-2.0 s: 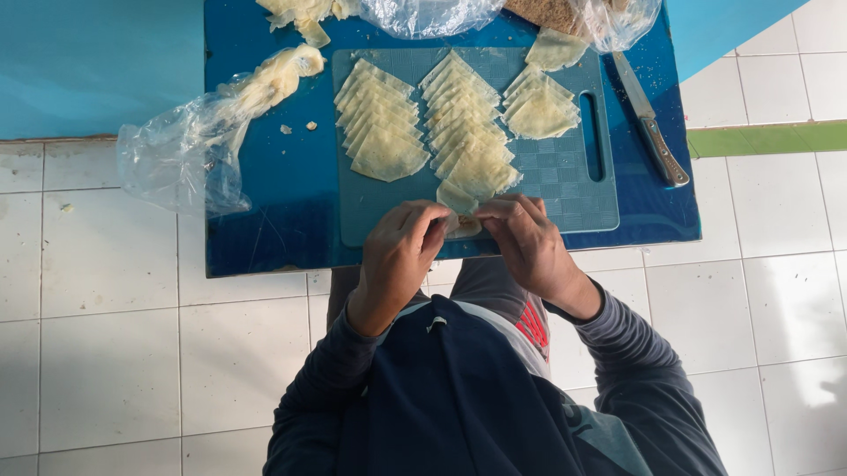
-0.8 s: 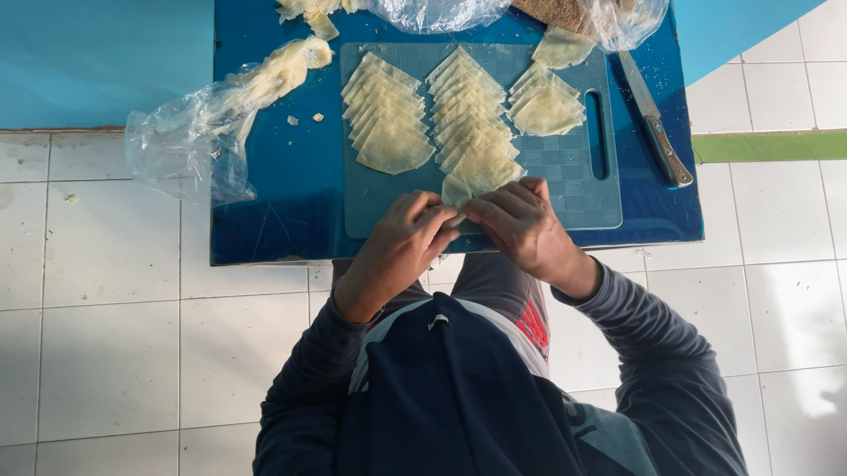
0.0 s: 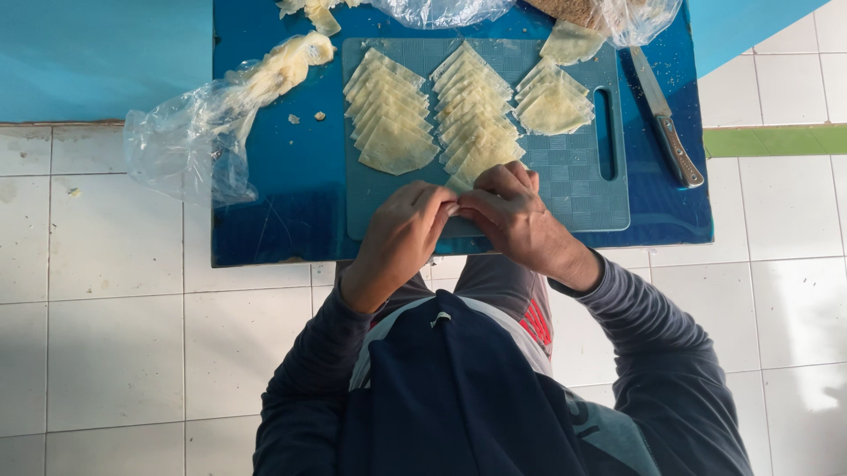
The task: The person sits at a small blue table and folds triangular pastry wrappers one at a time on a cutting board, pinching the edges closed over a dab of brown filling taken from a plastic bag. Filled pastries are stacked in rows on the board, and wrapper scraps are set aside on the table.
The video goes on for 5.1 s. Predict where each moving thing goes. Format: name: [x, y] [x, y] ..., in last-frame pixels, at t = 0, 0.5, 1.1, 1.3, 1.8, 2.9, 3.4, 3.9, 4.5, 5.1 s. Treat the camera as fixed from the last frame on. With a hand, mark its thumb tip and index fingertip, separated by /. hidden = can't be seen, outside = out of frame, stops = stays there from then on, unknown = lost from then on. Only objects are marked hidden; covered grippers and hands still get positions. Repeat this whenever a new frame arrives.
triangular pastry wrapper: [457, 198] [455, 197] [455, 195] [458, 196] [450, 214] [440, 210] hidden hidden hidden hidden
triangular pastry wrapper: [397, 147] [397, 147] [397, 147] [397, 147] [397, 147] [397, 147] [397, 147] [397, 147] [388, 136] [484, 167]
left hand: [454, 207]/[451, 199] [457, 206]/[441, 191] [452, 201]/[439, 193] [450, 195]/[445, 189] [444, 221]/[440, 212] [432, 207]/[435, 190] [361, 158]/[353, 145] [368, 161]/[351, 151] [381, 166]/[371, 161] [420, 191]/[418, 167]
right hand: [465, 220]/[459, 205] [466, 209]/[468, 199] [469, 205]/[464, 189] [468, 206]/[465, 186] [477, 237]/[466, 209] [451, 221]/[446, 198] [478, 274]/[480, 260] [468, 316]/[452, 291] [392, 171]/[390, 147] [501, 168]/[502, 151]

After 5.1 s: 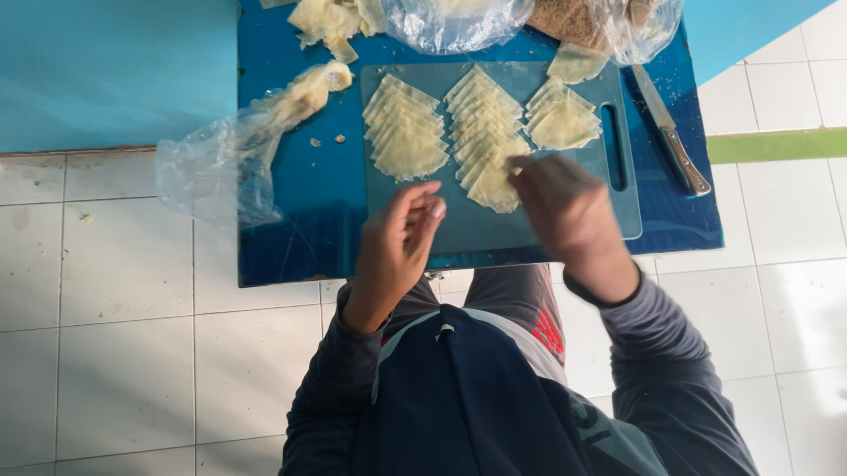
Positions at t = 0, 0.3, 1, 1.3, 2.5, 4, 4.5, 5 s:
triangular pastry wrapper: [500, 182] [485, 213] [483, 212] [484, 211] [481, 212] [474, 217] stops
small clear plastic spoon: hidden hidden hidden [634, 18] [651, 18] [494, 224] [694, 68] hidden
left hand: [439, 207]/[436, 184] [459, 215]/[446, 188] [455, 214]/[447, 203] [457, 219]/[447, 205] [453, 217]/[443, 205] [448, 216]/[439, 209] stops
right hand: [516, 183]/[517, 168] [523, 208]/[515, 191] [639, 19]/[640, 16] [628, 37]/[636, 24] [683, 31]/[676, 27] [524, 239]/[516, 221] [722, 117]/[706, 110] [589, 158]/[598, 141]

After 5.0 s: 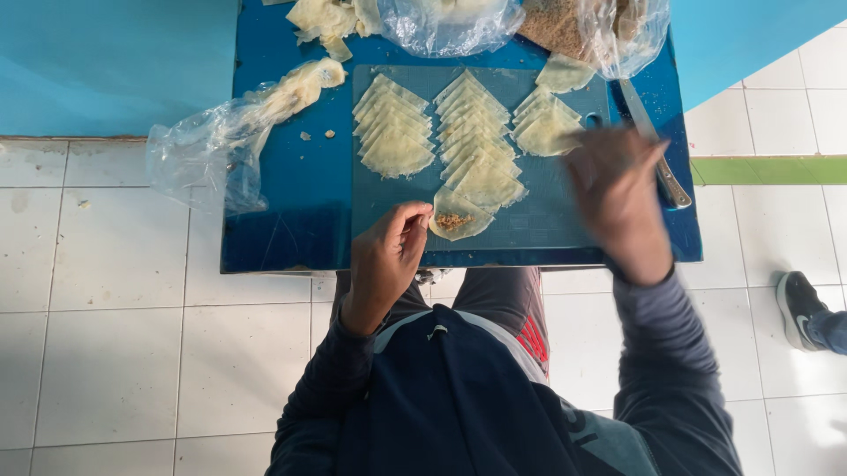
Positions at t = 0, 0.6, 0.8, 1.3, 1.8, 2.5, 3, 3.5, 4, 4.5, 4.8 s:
left hand: [428, 218]/[426, 206] [442, 222]/[441, 210] [441, 223]/[444, 212] [446, 225]/[448, 212] [445, 225]/[449, 210] [449, 237]/[445, 218] [443, 245]/[444, 229] [443, 226]/[435, 219] [444, 230]/[437, 223] [440, 219]/[431, 216] [438, 219]/[431, 216]
right hand: [574, 166]/[582, 149] [488, 227]/[485, 213] [490, 226]/[492, 209] [482, 221]/[482, 214] [462, 230]/[462, 218] [465, 234]/[455, 209] [462, 237]/[456, 222] [458, 254]/[454, 234] [457, 244]/[453, 224] [451, 234]/[451, 217] [450, 237]/[448, 220]

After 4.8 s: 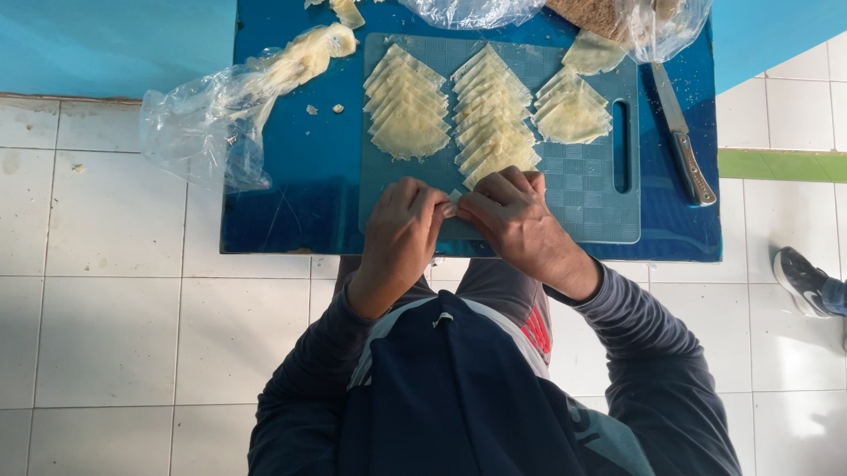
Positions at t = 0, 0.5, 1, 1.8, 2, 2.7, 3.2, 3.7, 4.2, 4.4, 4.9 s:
triangular pastry wrapper: [454, 204] [453, 204] [451, 207] [445, 200] [448, 205] [472, 304] hidden hidden hidden hidden hidden
triangular pastry wrapper: [502, 159] [502, 159] [502, 159] [502, 159] [502, 159] [502, 159] [502, 159] [502, 159] [489, 160] [493, 170] [552, 148]
left hand: [449, 206]/[441, 202] [446, 210]/[439, 200] [445, 213]/[442, 203] [432, 205]/[433, 182] [435, 206]/[438, 188] [428, 203]/[433, 184] [428, 201]/[431, 183] [431, 203]/[432, 182] [453, 204]/[452, 178] [470, 196]/[470, 167] [456, 192]/[459, 164]
right hand: [460, 225]/[459, 207] [466, 218]/[464, 205] [473, 220]/[465, 202] [473, 219]/[455, 174] [483, 219]/[453, 177] [482, 312]/[480, 292] [458, 223]/[456, 213] [521, 273]/[523, 246] [486, 183]/[491, 173] [500, 171]/[505, 166] [552, 140]/[549, 141]

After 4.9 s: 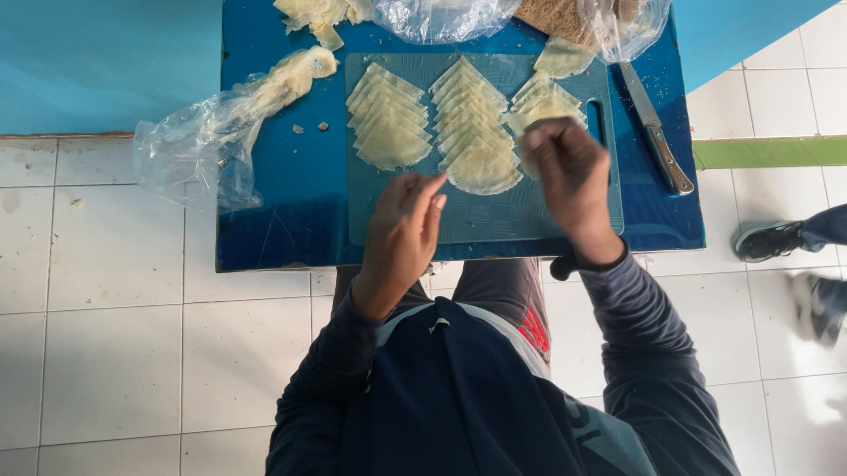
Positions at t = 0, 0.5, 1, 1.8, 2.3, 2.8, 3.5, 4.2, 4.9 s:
triangular pastry wrapper: [531, 149] [461, 213] stops
small clear plastic spoon: hidden hidden hidden [623, 26] [633, 16] [636, 14] [521, 164] [478, 219] [572, 158]
left hand: [441, 197]/[442, 171] [430, 214]/[423, 191] [435, 217]/[424, 206] [432, 218]/[424, 211] [431, 215]/[423, 210] [432, 214]/[423, 209] [433, 213]/[426, 208] stops
right hand: [530, 142]/[528, 143] [580, 165]/[579, 176] [622, 33]/[631, 23] [647, 27]/[638, 24] [658, 24]/[652, 21] [662, 24]/[656, 21] [563, 174]/[552, 167] [510, 236]/[497, 216] [614, 176]/[608, 175]

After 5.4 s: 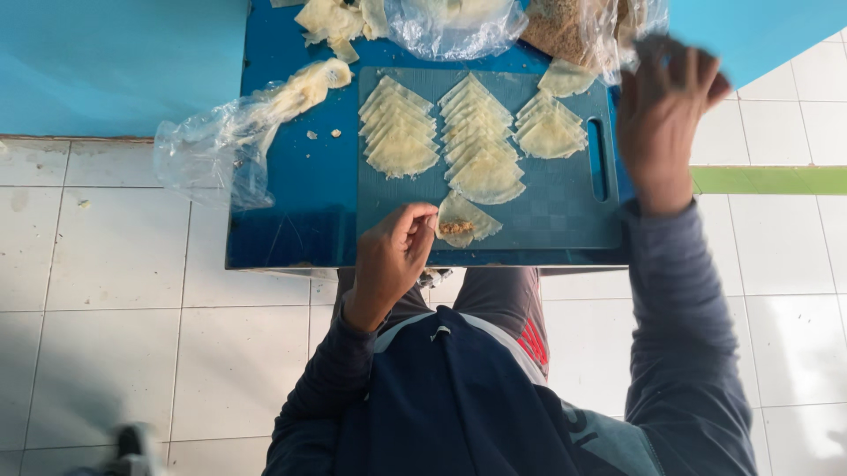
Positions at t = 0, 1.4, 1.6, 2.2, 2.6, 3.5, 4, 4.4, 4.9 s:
left hand: [434, 218]/[432, 209] [450, 230]/[449, 218] [448, 233]/[449, 220] [454, 241]/[452, 224] [450, 239]/[448, 232] [453, 239]/[448, 230] [453, 228]/[441, 224] [452, 227]/[440, 220] [452, 223]/[441, 215]
right hand: [634, 81]/[634, 62] [469, 237]/[463, 222] [473, 243]/[460, 224] [469, 245]/[465, 223] [472, 236]/[466, 229] [462, 243]/[461, 230] [461, 241]/[462, 226] stops

